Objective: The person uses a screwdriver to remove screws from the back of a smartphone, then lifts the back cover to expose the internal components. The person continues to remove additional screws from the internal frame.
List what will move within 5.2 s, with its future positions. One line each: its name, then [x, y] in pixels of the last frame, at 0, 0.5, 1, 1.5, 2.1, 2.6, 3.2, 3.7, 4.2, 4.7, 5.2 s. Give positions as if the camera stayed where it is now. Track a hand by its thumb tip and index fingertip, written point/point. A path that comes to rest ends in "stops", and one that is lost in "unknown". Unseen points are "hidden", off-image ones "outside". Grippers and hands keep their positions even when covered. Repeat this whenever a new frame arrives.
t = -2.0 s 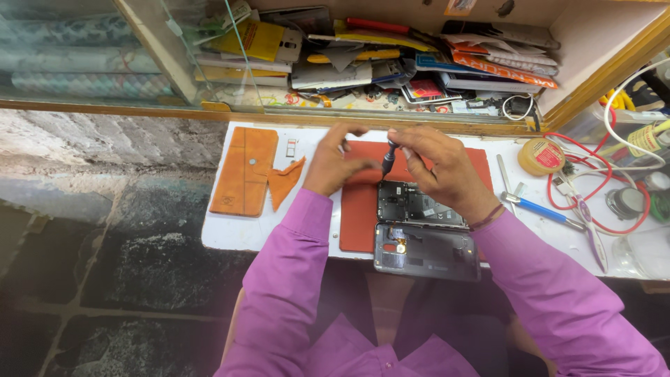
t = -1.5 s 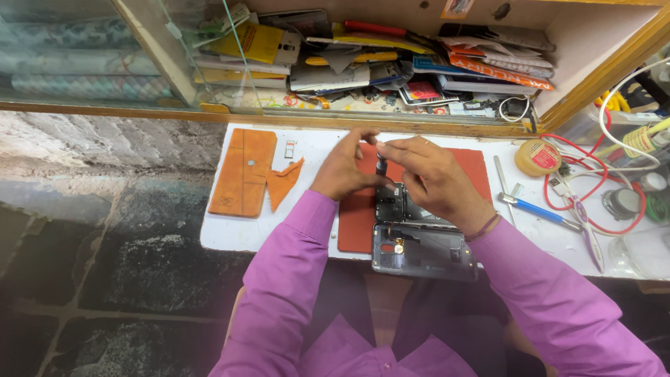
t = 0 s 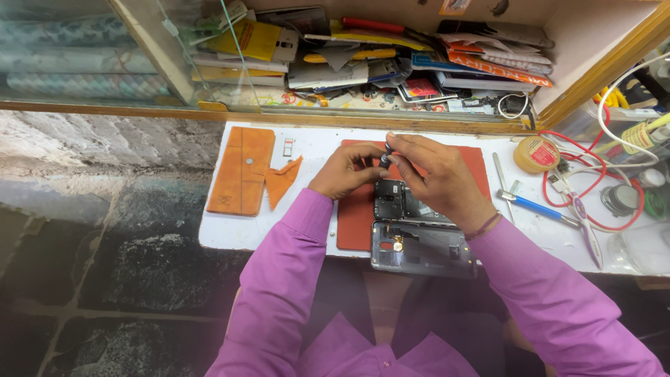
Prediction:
grey precision screwdriver: [385, 160] [387, 158] [474, 163] [564, 299] [507, 310] [513, 308] [456, 346] [455, 353] stops
opened black smartphone body: [419, 203] [419, 203] [419, 203] [443, 207] [444, 204] [444, 205] [439, 214] [442, 220] stops
left hand: [387, 179]/[386, 162] [387, 180]/[387, 162] [379, 172]/[384, 162] [387, 188]/[395, 171] [392, 206]/[388, 177] [390, 205]/[390, 177] [378, 192]/[385, 173] stops
right hand: [394, 161]/[387, 138] [398, 161]/[388, 137] [478, 161]/[499, 145] [596, 310]/[586, 307] [518, 329]/[508, 304] [516, 323]/[504, 304] [467, 357]/[456, 340] [465, 362]/[453, 347] [469, 362]/[457, 346] [471, 364]/[460, 348] [471, 368]/[462, 350]

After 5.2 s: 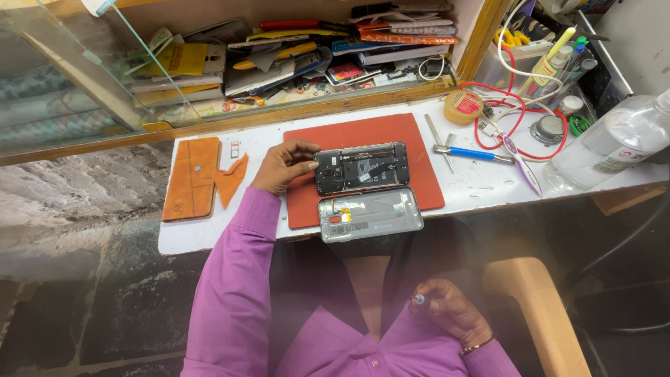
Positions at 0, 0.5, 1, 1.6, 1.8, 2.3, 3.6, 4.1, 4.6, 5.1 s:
grey precision screwdriver: [420, 301] [420, 302] [424, 303] [444, 159] [433, 158] [429, 160] [405, 156] [406, 154] [414, 152] [340, 138]
right hand: [432, 308]/[422, 295] [433, 308]/[423, 295] [438, 302]/[428, 294] [435, 168]/[444, 144] [423, 166]/[431, 145] [421, 167]/[428, 149] [393, 164]/[393, 146] [394, 163]/[397, 144] [401, 163]/[403, 148] [338, 143]/[344, 130]

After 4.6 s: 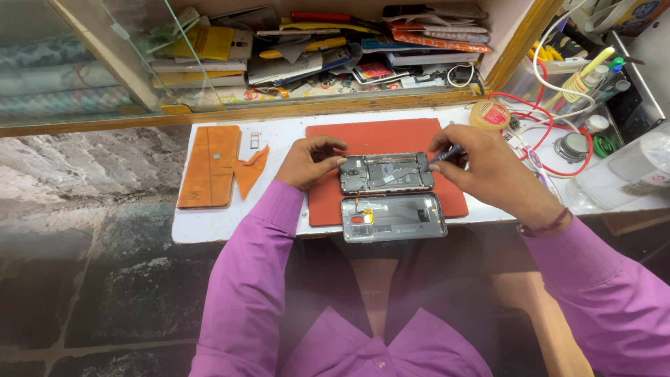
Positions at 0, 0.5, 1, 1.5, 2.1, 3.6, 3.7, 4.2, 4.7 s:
grey precision screwdriver: [447, 156] [373, 136] [393, 130] [395, 130] [377, 132] [389, 128] [386, 129] [382, 132] [379, 133]
left hand: [343, 162]/[345, 147] [342, 158]/[343, 151] [299, 138]/[297, 140] [308, 138]/[303, 133] [346, 153]/[342, 144] [340, 145]/[339, 141] stops
right hand: [434, 165]/[436, 151] [370, 140]/[377, 127] [387, 132]/[397, 122] [390, 132]/[399, 120] [376, 132]/[383, 122] [387, 130]/[394, 115] [385, 131]/[392, 117] [382, 135]/[387, 121] [379, 137]/[385, 121]

